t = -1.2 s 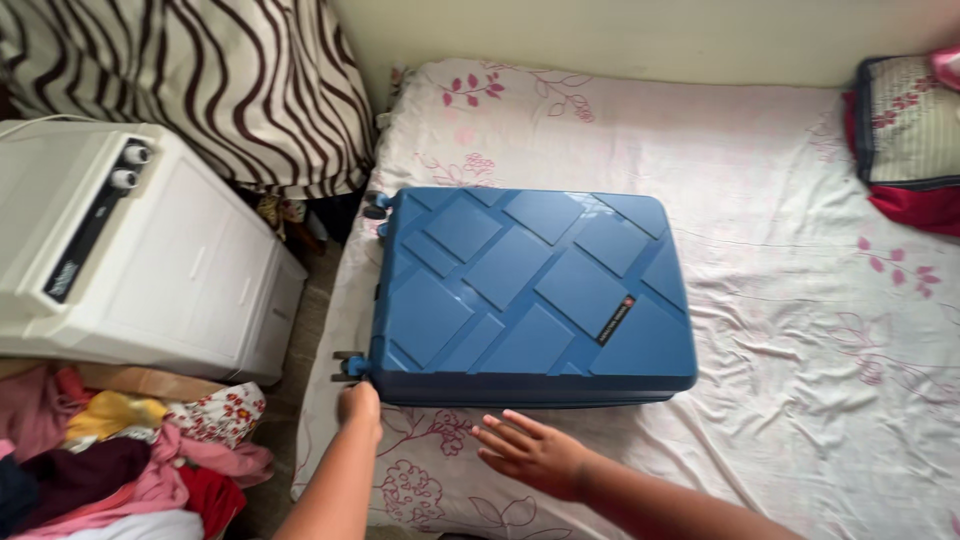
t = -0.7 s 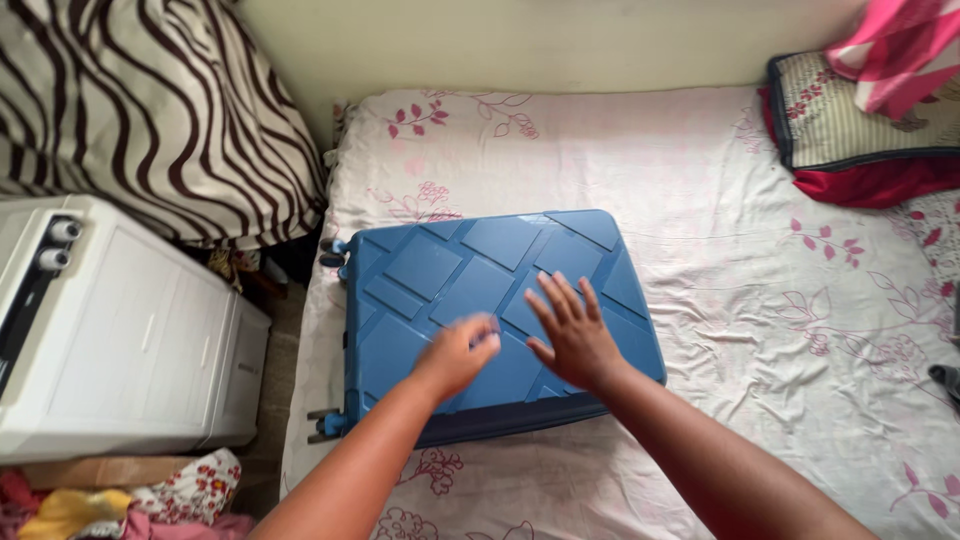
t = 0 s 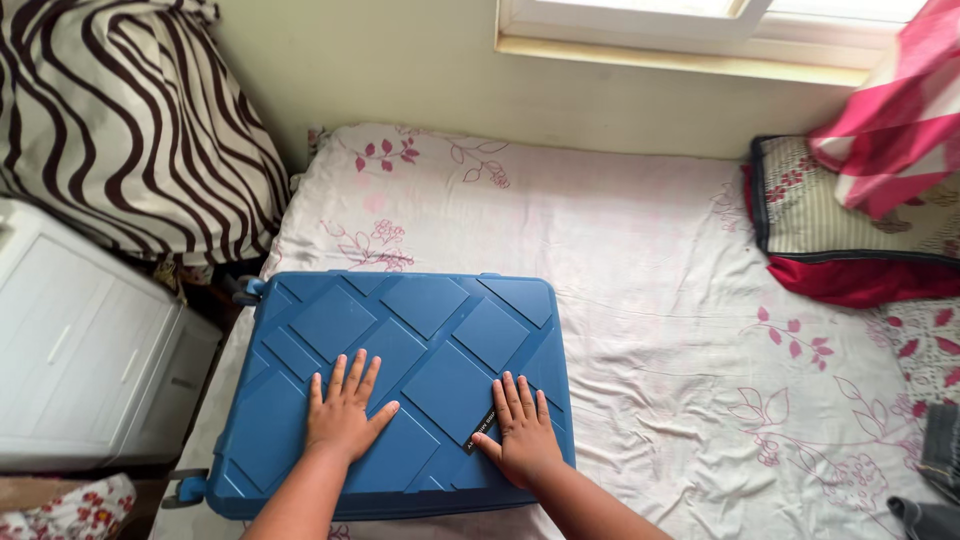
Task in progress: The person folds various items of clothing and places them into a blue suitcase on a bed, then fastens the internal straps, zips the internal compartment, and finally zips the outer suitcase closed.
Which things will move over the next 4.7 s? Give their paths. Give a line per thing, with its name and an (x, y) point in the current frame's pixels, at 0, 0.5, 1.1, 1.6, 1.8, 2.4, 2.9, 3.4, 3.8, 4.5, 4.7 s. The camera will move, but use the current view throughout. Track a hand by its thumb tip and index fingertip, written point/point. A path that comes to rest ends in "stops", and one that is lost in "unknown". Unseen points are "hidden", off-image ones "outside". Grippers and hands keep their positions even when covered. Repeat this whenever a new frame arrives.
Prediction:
blue hard-shell suitcase: (398, 387) (405, 381) (391, 329) (388, 341) (388, 369) (399, 347) (406, 369) (384, 381) (378, 378) (362, 403) (371, 400)
left hand: (395, 409)/(374, 361) (456, 324)/(440, 280) (498, 290)/(482, 276) (505, 291)/(483, 276) (501, 293)/(482, 279) (496, 293)/(479, 280) (500, 293)/(490, 267) (561, 502)/(556, 457) (566, 493)/(563, 484) (529, 521)/(565, 502) (503, 521)/(549, 488)
right hand: (475, 440)/(500, 385) (512, 311)/(527, 285) (479, 301)/(467, 304) (468, 300)/(457, 292) (480, 292)/(482, 294) (530, 294)/(531, 296) (558, 325)/(548, 320) (573, 342)/(552, 334) (592, 440)/(571, 426) outside/(541, 533) outside/(514, 528)

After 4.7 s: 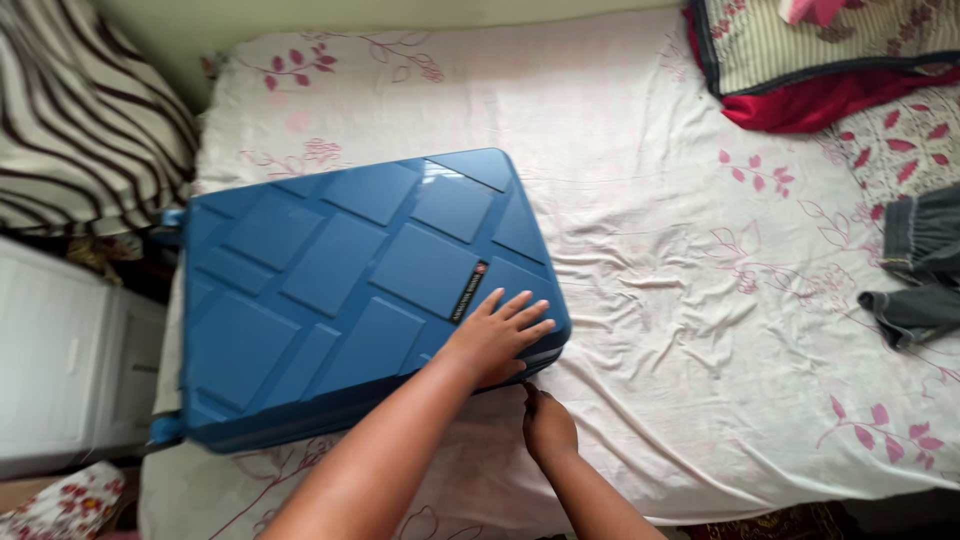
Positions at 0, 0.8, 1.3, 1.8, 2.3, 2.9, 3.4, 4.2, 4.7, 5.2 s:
blue hard-shell suitcase: (363, 293) (357, 292) (385, 270) (355, 243) (346, 249) (291, 259) (299, 233) (343, 264) (386, 257) (372, 269)
left hand: (515, 362)/(551, 322) (188, 368)/(178, 361) (259, 308)/(250, 303) (234, 300)/(241, 301) (235, 302)/(239, 303) (247, 303)/(233, 314) (244, 310)/(260, 312) (250, 402)/(248, 412) (365, 412)/(368, 412) (517, 372)/(514, 383)
right hand: (534, 402)/(525, 380) (319, 242)/(350, 241) (303, 200)/(329, 197) (332, 208)/(346, 203) (340, 205)/(353, 197) (258, 294)/(257, 279) (194, 325)/(200, 305) (197, 414)/(163, 380) (392, 415)/(396, 409) (520, 381)/(514, 376)

